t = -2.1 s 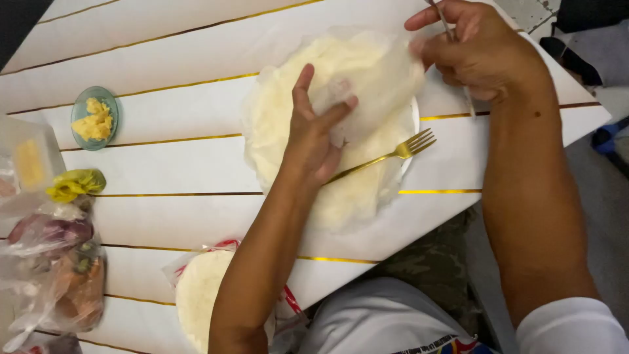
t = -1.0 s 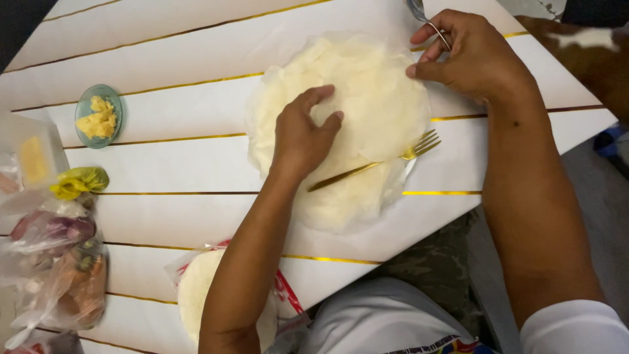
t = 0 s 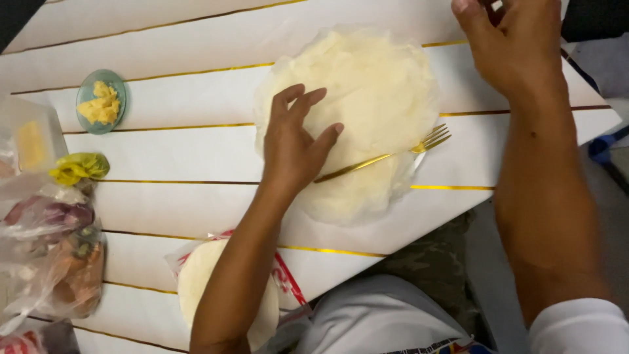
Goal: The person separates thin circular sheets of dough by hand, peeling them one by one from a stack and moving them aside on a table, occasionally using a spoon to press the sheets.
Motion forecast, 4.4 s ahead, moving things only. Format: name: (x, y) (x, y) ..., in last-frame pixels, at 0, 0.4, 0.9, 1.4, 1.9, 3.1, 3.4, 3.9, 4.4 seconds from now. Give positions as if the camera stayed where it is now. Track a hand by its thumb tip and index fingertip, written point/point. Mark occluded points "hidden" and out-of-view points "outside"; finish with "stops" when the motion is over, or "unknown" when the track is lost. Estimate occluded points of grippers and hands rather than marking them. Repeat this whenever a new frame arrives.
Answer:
metal spoon: (384, 67) (349, 97) (373, 88) hidden hidden hidden hidden hidden hidden
stack of round dough sheets: (202, 291) (202, 291) (202, 291) (202, 291) (202, 291) (190, 315) (190, 311) (189, 310) (183, 317)
clear plastic bag with red print: (288, 287) (288, 287) (288, 287) (288, 287) (288, 287) (265, 336) (264, 335) (262, 339) (249, 352)
left hand: (337, 128)/(321, 94) (258, 206)/(234, 171) (163, 315)/(143, 296) outside outside outside outside outside outside
right hand: (457, 4)/(466, 14) (376, 103)/(365, 94) (436, 80)/(439, 88) (306, 308)/(313, 278) outside (250, 337)/(252, 305) (254, 330)/(253, 296) (250, 330)/(252, 297) (247, 330)/(250, 295)

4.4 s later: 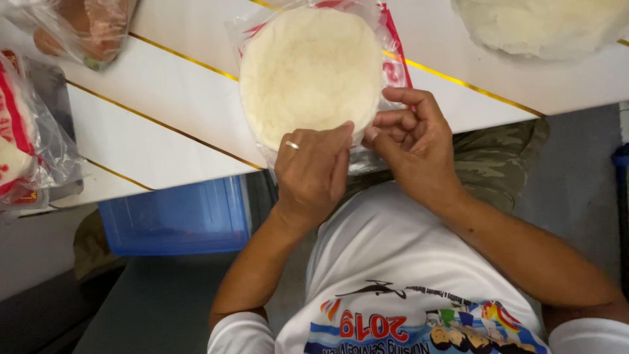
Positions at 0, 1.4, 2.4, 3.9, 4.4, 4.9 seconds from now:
stack of round dough sheets: (311, 81) (315, 82) (318, 119) stops
clear plastic bag with red print: (364, 157) (356, 162) (340, 168) stops
left hand: (347, 139)/(352, 125) (336, 129)/(330, 108) (307, 144)/(287, 115) (319, 142)/(309, 142) (313, 128)/(300, 135) (308, 122)/(300, 126)
right hand: (372, 131)/(391, 93) (365, 136)/(383, 113) (333, 126)/(347, 124) (338, 113)/(335, 109) (338, 101)/(355, 107) (342, 104)/(356, 98)

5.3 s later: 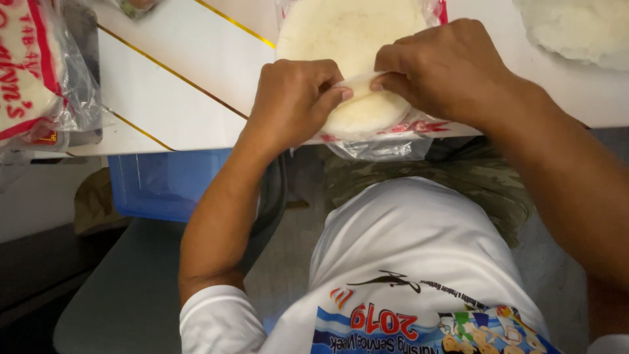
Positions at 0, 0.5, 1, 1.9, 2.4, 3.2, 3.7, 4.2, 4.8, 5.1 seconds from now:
thin round dough sheet: (350, 41) (353, 31) (358, 33) (353, 22) (342, 37) (337, 40) (336, 49) (337, 50) (337, 39) (335, 37)
left hand: (347, 91)/(334, 95) (369, 92)/(351, 87) (360, 89)/(348, 83) (356, 71)/(340, 73) (355, 105)/(341, 90) (316, 106)/(318, 76) (323, 125)/(301, 76) (300, 111)/(315, 88) (303, 88)/(307, 68) (302, 82)/(303, 65)
right hand: (382, 79)/(392, 73) (390, 89)/(387, 43) (416, 69)/(400, 52) (407, 42)/(403, 39) (390, 74)/(367, 70) (366, 72)/(375, 55) (399, 77)/(372, 61) (397, 74)/(371, 68) (366, 65)/(374, 49) (363, 60)/(374, 43)

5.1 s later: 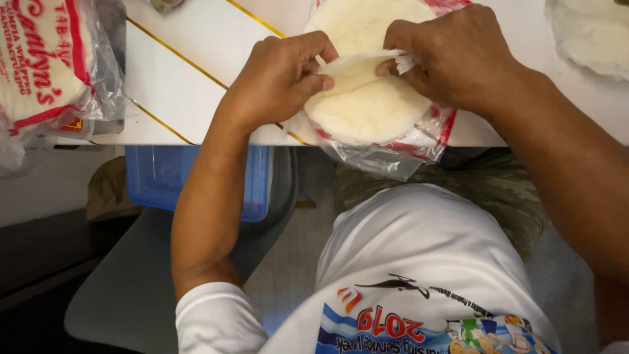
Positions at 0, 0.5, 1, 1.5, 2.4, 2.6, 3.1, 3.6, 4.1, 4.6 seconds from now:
thin round dough sheet: (362, 41) (362, 48) (367, 41) (357, 32) (386, 31) (393, 28) (392, 26) (386, 22) (381, 18) (386, 15)
stack of round dough sheets: (371, 96) (371, 96) (371, 96) (371, 96) (388, 83) (390, 79) (370, 73) stops
left hand: (327, 84)/(329, 68) (345, 89)/(332, 80) (342, 76)/(331, 59) (337, 59)/(336, 44) (380, 74)/(369, 71) (377, 60)/(361, 63) (368, 43)/(333, 64) (360, 33)/(348, 46) (347, 22)/(329, 43) (353, 16)/(341, 31)
right hand: (387, 65)/(399, 49) (386, 81)/(392, 57) (409, 61)/(403, 47) (396, 45)/(420, 36) (433, 71)/(473, 16) (433, 75)/(477, 32) (437, 68)/(466, 53) (407, 86)/(400, 74) (406, 86)/(400, 77) (385, 78)/(402, 75)

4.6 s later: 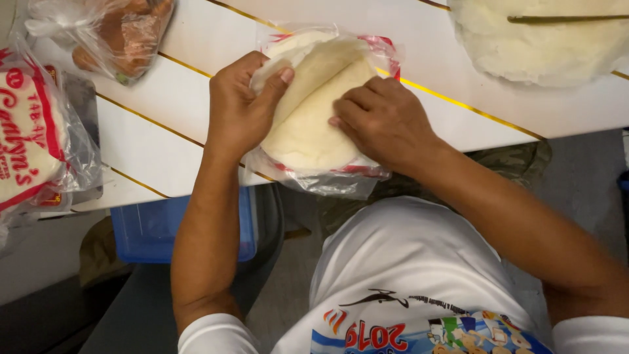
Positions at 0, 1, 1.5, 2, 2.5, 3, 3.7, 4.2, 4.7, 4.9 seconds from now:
thin round dough sheet: (314, 65) (306, 62) (306, 63) (307, 60) (307, 62) (305, 61) (306, 71) (305, 58) (318, 49) (319, 53)
stack of round dough sheets: (316, 112) (316, 112) (316, 112) (316, 112) (316, 112) (316, 112) (325, 100) (315, 104) stops
left hand: (287, 70)/(280, 84) (279, 69)/(267, 88) (284, 77)/(282, 87) (277, 67)/(264, 87) (280, 70)/(266, 89) (279, 63)/(261, 80) (294, 104)/(275, 95) (270, 73)/(241, 91) (281, 50)/(256, 43) (294, 73)/(271, 66)
right hand: (329, 114)/(343, 110) (317, 131)/(329, 99) (309, 132)/(336, 95) (327, 119)/(344, 90) (325, 123)/(349, 90) (332, 119)/(345, 78) (299, 132)/(292, 118) (298, 147)/(286, 125) (305, 149)/(292, 129) (297, 114)/(297, 87)

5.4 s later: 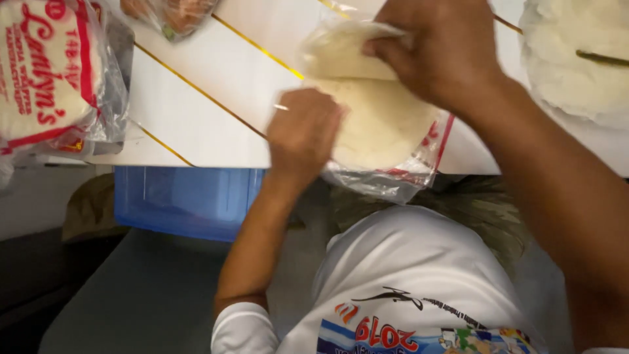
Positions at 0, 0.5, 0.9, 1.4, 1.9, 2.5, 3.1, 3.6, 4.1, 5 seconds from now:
thin round dough sheet: (354, 51) (388, 35) (425, 27) (460, 23) (485, 31) (471, 24) (514, 45) (531, 51) (556, 44) (601, 40)
left hand: (342, 111)/(340, 110) (356, 130)/(347, 117) (358, 130)/(345, 117) (359, 130)/(346, 113) (358, 129)/(345, 112) (356, 128)/(351, 107) (356, 129)/(347, 107) (357, 128)/(347, 106) (358, 126)/(348, 103) (351, 153)/(346, 108)
right hand: (372, 45)/(370, 25) (421, 21)/(433, 7) (469, 4)/outside outside/(555, 29) (536, 23)/(565, 41) outside (568, 28)/(579, 28) (584, 35)/(591, 32) outside/(628, 46) (374, 173)/(379, 116)

